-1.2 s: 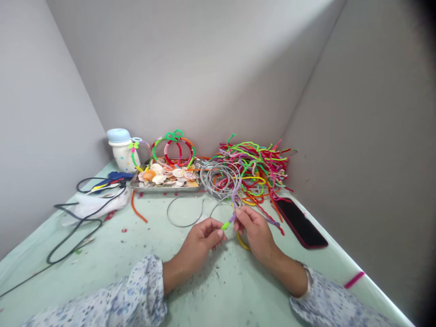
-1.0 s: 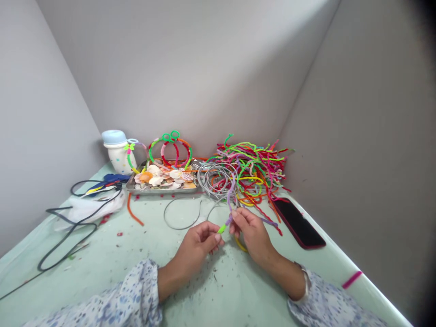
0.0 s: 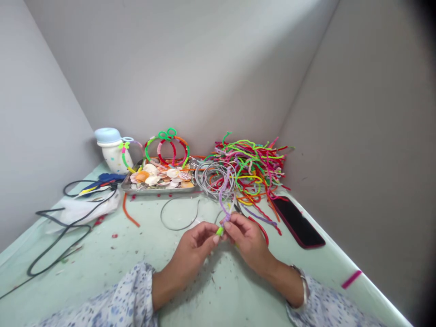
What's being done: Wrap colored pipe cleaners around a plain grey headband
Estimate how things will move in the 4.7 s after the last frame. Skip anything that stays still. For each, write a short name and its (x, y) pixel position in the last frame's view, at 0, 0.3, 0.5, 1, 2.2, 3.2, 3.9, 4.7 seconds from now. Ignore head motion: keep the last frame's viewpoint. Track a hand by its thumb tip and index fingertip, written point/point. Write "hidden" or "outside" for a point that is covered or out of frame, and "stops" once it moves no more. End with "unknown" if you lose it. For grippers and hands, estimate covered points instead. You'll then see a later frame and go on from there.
grey headband with green wrapped end: (223, 223) (218, 221) (219, 221) (221, 226) (223, 232) (217, 207) (218, 209) (214, 209)
purple pipe cleaner: (221, 195) (207, 198) (209, 199) (223, 203) (231, 206) (226, 194) (230, 194) (225, 191)
left hand: (220, 235)/(221, 232) (217, 232)/(217, 235) (217, 233)/(216, 239) (223, 238)/(225, 247) (223, 233)/(225, 240) (211, 216)/(216, 211) (213, 216)/(216, 214) (209, 213)/(211, 215)
right hand: (224, 222)/(224, 232) (216, 236)/(218, 246) (220, 236)/(219, 238) (229, 219)/(226, 229) (228, 217)/(226, 228) (228, 198)/(225, 210) (227, 200)/(225, 213) (223, 204)/(218, 212)

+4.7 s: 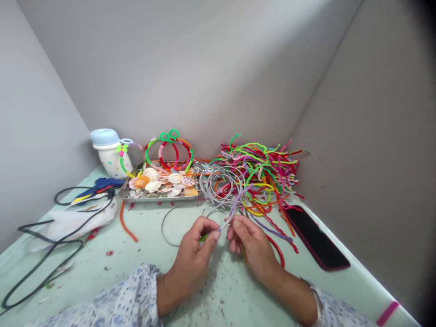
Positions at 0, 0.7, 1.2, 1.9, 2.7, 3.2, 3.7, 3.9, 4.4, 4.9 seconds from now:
grey headband with green wrapped end: (223, 225) (220, 209) (218, 211) (224, 228) (223, 229) (224, 232) stops
purple pipe cleaner: (236, 203) (230, 221) (241, 223) (263, 248) (249, 266) (250, 268) (259, 269) (259, 268) (261, 266) (255, 236)
left hand: (218, 231)/(220, 233) (212, 221)/(213, 217) (212, 220)/(213, 222) (219, 230)/(221, 235) (219, 231)/(221, 239) (220, 233)/(222, 242) (221, 232)/(223, 240) (219, 231)/(222, 237) (221, 233)/(223, 239) (222, 234)/(225, 240)
right hand: (234, 220)/(227, 228) (222, 243)/(220, 233) (224, 243)/(221, 240) (228, 243)/(228, 246) (233, 242)/(223, 242) (232, 244)/(223, 245) (235, 244)/(225, 244) (234, 241)/(225, 239) (236, 241)/(227, 237) (235, 240)/(230, 238)

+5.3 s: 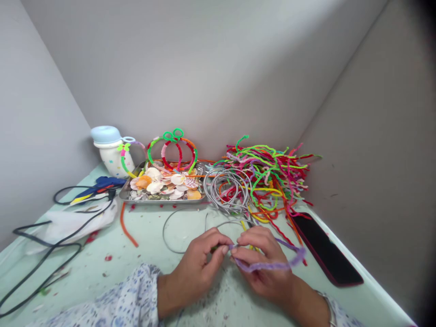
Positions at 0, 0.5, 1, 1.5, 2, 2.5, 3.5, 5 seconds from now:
purple pipe cleaner: (266, 265) (267, 252) (260, 231) (252, 226) (244, 228) (243, 228) (244, 227) (237, 223)
left hand: (228, 247)/(234, 253) (229, 249)/(234, 256) (229, 249)/(234, 257) (229, 255)/(232, 257) (228, 257)/(229, 261) (227, 258)/(228, 263) (231, 258)/(231, 259) (227, 249)/(233, 248)
right hand: (239, 256)/(233, 253) (240, 257)/(235, 257) (239, 246)/(236, 247) (237, 243)/(235, 249) (236, 242)/(237, 253) (235, 242)/(236, 252) (236, 240)/(239, 250) (242, 236)/(239, 245)

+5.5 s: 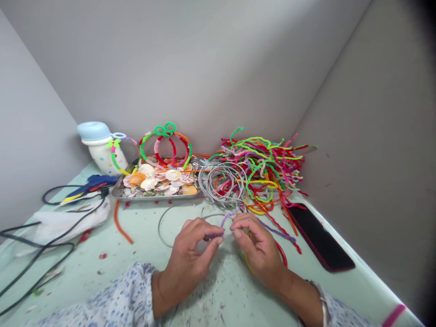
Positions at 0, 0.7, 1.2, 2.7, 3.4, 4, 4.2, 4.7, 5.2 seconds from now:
grey headband with green wrapped end: (228, 233) (227, 233) (227, 234) (224, 229) (223, 226) (224, 229) (227, 230) (227, 232) (228, 234)
purple pipe cleaner: (228, 216) (228, 218) (230, 226) (234, 216) (223, 237) (227, 242) (235, 249) (247, 268) (250, 267)
left hand: (220, 238)/(225, 235) (221, 238)/(225, 236) (221, 238)/(223, 239) (218, 230)/(220, 235) (214, 229)/(216, 231) (218, 232)/(220, 236) (220, 235)/(223, 240) (222, 237)/(225, 247) (222, 240)/(226, 245)
right hand: (236, 230)/(232, 233) (236, 231)/(233, 237) (236, 233)/(232, 237) (233, 237)/(229, 232) (225, 243)/(223, 240) (233, 232)/(227, 235) (233, 229)/(230, 238) (232, 226)/(231, 243) (232, 224)/(233, 242)

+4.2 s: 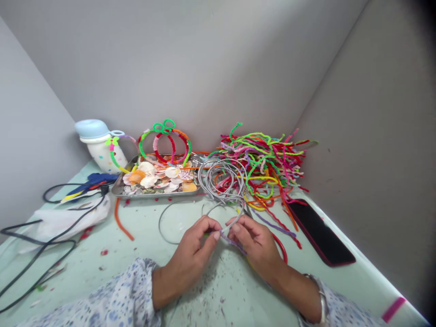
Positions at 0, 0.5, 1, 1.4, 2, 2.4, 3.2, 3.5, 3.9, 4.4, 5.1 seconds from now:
purple pipe cleaner: (235, 244) (247, 263) (250, 262) (246, 265) (250, 262) (254, 261) (253, 238) (244, 220) (245, 219) (235, 212) (232, 210)

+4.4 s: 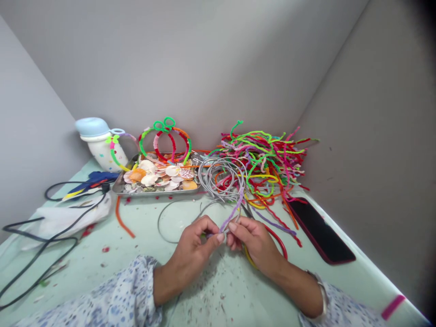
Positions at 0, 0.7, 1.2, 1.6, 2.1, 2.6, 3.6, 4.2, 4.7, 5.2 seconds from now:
purple pipe cleaner: (235, 210) (232, 208) (230, 206) (229, 206) (228, 209) (228, 210) (229, 206) (224, 209) (223, 213) (226, 213)
left hand: (224, 233)/(220, 240) (223, 230)/(219, 240) (221, 229)/(219, 240) (220, 227)/(216, 239) (220, 227)/(215, 239) (218, 223)/(218, 234) (221, 230)/(225, 226) (218, 231)/(221, 229) (217, 234)/(222, 232) (223, 236)/(229, 233)
right hand: (228, 222)/(229, 239) (228, 222)/(229, 239) (227, 221)/(229, 238) (227, 223)/(228, 238) (226, 222)/(228, 237) (228, 219)/(229, 235) (231, 219)/(227, 219) (223, 236)/(219, 214) (240, 221)/(233, 221) (239, 218)/(238, 233)

